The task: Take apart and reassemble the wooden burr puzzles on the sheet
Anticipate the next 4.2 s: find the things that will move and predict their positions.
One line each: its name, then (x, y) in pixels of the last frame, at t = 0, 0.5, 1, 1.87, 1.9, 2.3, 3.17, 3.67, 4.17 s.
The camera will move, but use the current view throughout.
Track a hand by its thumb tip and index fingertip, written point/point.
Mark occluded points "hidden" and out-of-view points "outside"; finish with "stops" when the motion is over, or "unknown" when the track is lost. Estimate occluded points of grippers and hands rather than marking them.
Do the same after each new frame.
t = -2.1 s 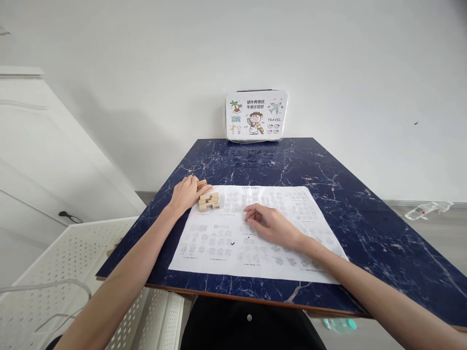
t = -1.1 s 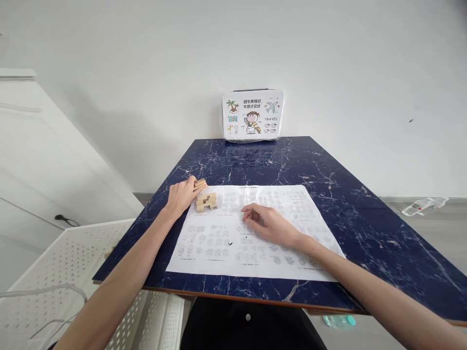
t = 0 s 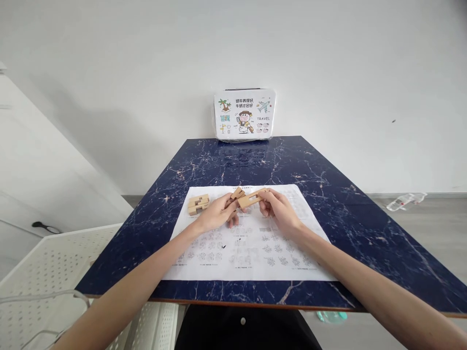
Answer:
flat wooden slat with slot: (250, 199) (251, 196) (257, 191) (258, 182) (258, 183) (255, 185) (249, 189) (251, 188) hidden
flat notched wooden slat: (235, 194) (234, 201) (237, 196) (242, 191) (242, 191) (242, 194) stops
darker notched wooden slat: (235, 209) (247, 213) stops
left hand: (244, 201)/(245, 201) (249, 206)/(248, 201) (239, 199)/(242, 193) (242, 195)/(243, 199) (243, 195)/(243, 199) (243, 198)/(242, 207) (242, 201)/(239, 209) (245, 200)/(244, 212) (243, 201)/(242, 212)
right hand: (258, 191)/(260, 199) (260, 188)/(262, 197) (264, 186)/(265, 195) (261, 188)/(268, 193) (260, 189)/(267, 193) (257, 194)/(261, 195) (257, 201)/(255, 197) (259, 198)/(260, 197) unknown

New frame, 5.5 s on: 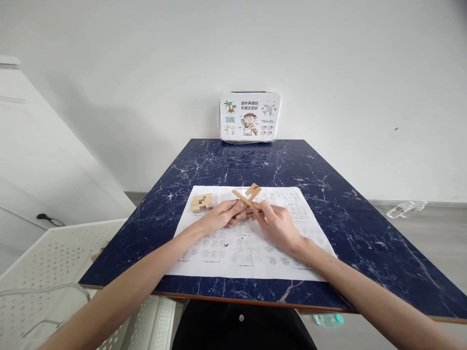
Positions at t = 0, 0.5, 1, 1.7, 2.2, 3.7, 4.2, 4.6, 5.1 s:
flat wooden slat with slot: (246, 201) (245, 199) (245, 200) (243, 197) (245, 194) (236, 187) (234, 188) hidden hidden
flat notched wooden slat: (250, 195) (250, 194) (251, 195) (251, 190) (252, 189) (240, 183) (240, 185) (243, 188) (247, 191)
darker notched wooden slat: (248, 215) (248, 215) (248, 215) (248, 215) (248, 215) (252, 214) (251, 206) (253, 191) (251, 195)
left hand: (248, 203)/(250, 213) (247, 202)/(249, 212) (248, 203)/(249, 213) (248, 200)/(248, 211) (244, 196)/(246, 209) (236, 192)/(236, 201) (232, 193)/(233, 199) (237, 203)/(239, 205) (238, 207)/(238, 210)
right hand: (255, 212)/(252, 211) (257, 210)/(253, 211) (258, 211)/(253, 214) (258, 208)/(251, 207) (255, 206)/(253, 206) (246, 218)/(250, 213) (248, 211)/(253, 219) (252, 203)/(247, 196) (251, 203)/(252, 197)

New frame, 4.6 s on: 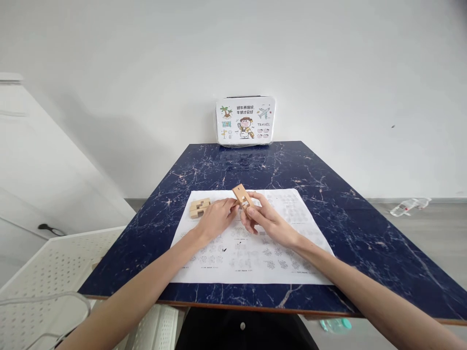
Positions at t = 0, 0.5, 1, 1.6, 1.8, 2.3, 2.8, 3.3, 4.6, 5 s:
flat notched wooden slat: (241, 192) (245, 196) (249, 199) (249, 198) (248, 198) (250, 198) (248, 198) (250, 197) (301, 182) (304, 185)
darker notched wooden slat: (243, 198) (244, 202) (242, 201) (243, 201) (243, 200) (244, 201) (243, 201) (246, 199) (294, 182) (296, 184)
left hand: (235, 208)/(237, 209) (237, 212)/(236, 215) (236, 210)/(235, 213) (237, 209)/(236, 214) (237, 209)/(237, 214) (240, 209)/(239, 213) (239, 210)/(237, 214) (239, 210)/(238, 215) (216, 217)/(212, 190) (207, 219)/(202, 199)
right hand: (248, 208)/(244, 201) (247, 208)/(249, 202) (245, 207)/(258, 209) (246, 206)/(252, 210) (245, 206)/(246, 215) (247, 205)/(246, 214) (245, 205)/(247, 216) (247, 203)/(248, 213) (290, 180)/(291, 185) (287, 181)/(287, 188)

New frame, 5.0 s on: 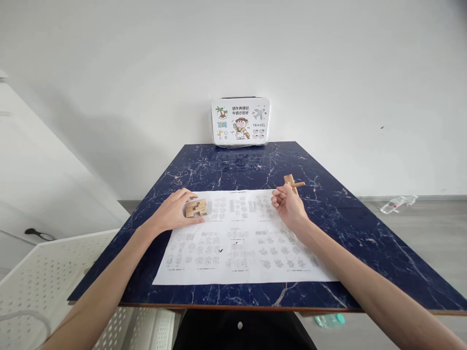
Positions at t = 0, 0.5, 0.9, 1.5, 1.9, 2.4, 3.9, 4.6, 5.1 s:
pale notched wooden block: (196, 204) (198, 208) (210, 217) (228, 216) (224, 206) (230, 207) (234, 213) (233, 205) (234, 212)
pale notched wooden block: (196, 209) (202, 210) (217, 218) (235, 217) (236, 221) stops
pale notched wooden block: (196, 214) (207, 212) (223, 220) (242, 217) (246, 207) (244, 210) (243, 213) stops
left hand: (203, 220)/(198, 200) (206, 223)/(195, 209) (219, 231)/(218, 204) (237, 234)/(233, 211) (228, 221)/(227, 200) (234, 221)/(234, 196) (241, 229)/(244, 208) (236, 221)/(235, 195) (232, 212)/(241, 207)
right hand: (282, 181)/(282, 188) (257, 192)/(260, 200) (240, 218)/(241, 215) (239, 229)/(236, 209) (241, 218)/(242, 198) (239, 219)/(240, 202) (236, 221)/(242, 216) (243, 208)/(245, 217) (236, 229)/(240, 202)

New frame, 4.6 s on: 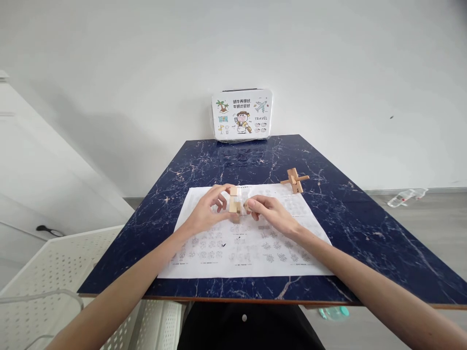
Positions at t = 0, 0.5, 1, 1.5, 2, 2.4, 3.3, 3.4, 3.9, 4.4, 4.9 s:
pale notched wooden block: (234, 199) (235, 206) (234, 213) (236, 209) (231, 200) (216, 196) (227, 204) (225, 203) (223, 203) (224, 203) (237, 205)
pale notched wooden block: (236, 216) (236, 216) (236, 216) (236, 216) (236, 216) (236, 216) (236, 210) (233, 209) (231, 207) (230, 207) (240, 214)
pale notched wooden block: (246, 207) (245, 209) (243, 214) (243, 211) (247, 203) (250, 196) (251, 195) (250, 196) (243, 204) (242, 208) (248, 207)
left hand: (238, 216)/(237, 190) (234, 207)/(243, 202) (239, 215)/(247, 214) (241, 213)/(247, 207) (225, 197)/(240, 201) (211, 182)/(224, 201) (243, 223)/(241, 198) (244, 223)/(240, 197) (241, 220)/(238, 192) (243, 219)/(237, 198) (243, 212)/(246, 199)
right hand: (244, 203)/(247, 212) (238, 223)/(242, 197) (237, 226)/(238, 203) (235, 221)/(240, 203) (241, 216)/(244, 189) (243, 206)/(251, 185) (244, 205)/(251, 187) (243, 205)/(251, 187) (238, 216)/(241, 191) (233, 219)/(246, 204) (232, 218)/(253, 209)

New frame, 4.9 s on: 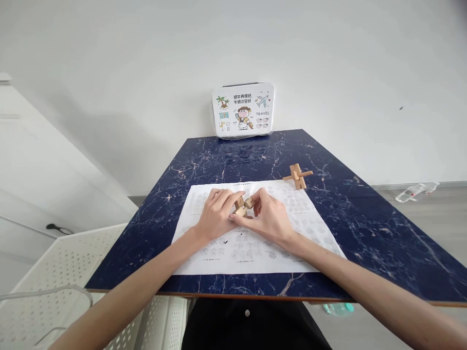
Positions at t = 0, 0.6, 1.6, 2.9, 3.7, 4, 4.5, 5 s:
pale notched wooden block: (238, 202) (238, 208) (218, 187) (228, 195) (235, 203) (235, 204) (239, 208) (233, 207)
pale notched wooden block: (240, 211) (237, 213) (219, 201) (230, 201) (236, 210) stops
pale notched wooden block: (249, 204) (247, 207) (221, 194) (235, 195) (240, 202) (239, 202) (243, 208) (239, 206)
left hand: (244, 209)/(247, 195) (253, 225)/(251, 201) (231, 196)/(228, 181) (243, 212)/(234, 187) (246, 223)/(243, 195) (246, 222)/(243, 196) (250, 227)/(248, 200) (248, 226)/(244, 197)
right hand: (233, 215)/(254, 206) (233, 217)/(251, 212) (241, 205)/(242, 203) (244, 201)/(243, 203) (241, 209)/(242, 215) (240, 212)/(242, 216) (235, 215)/(242, 222) (244, 205)/(247, 210)

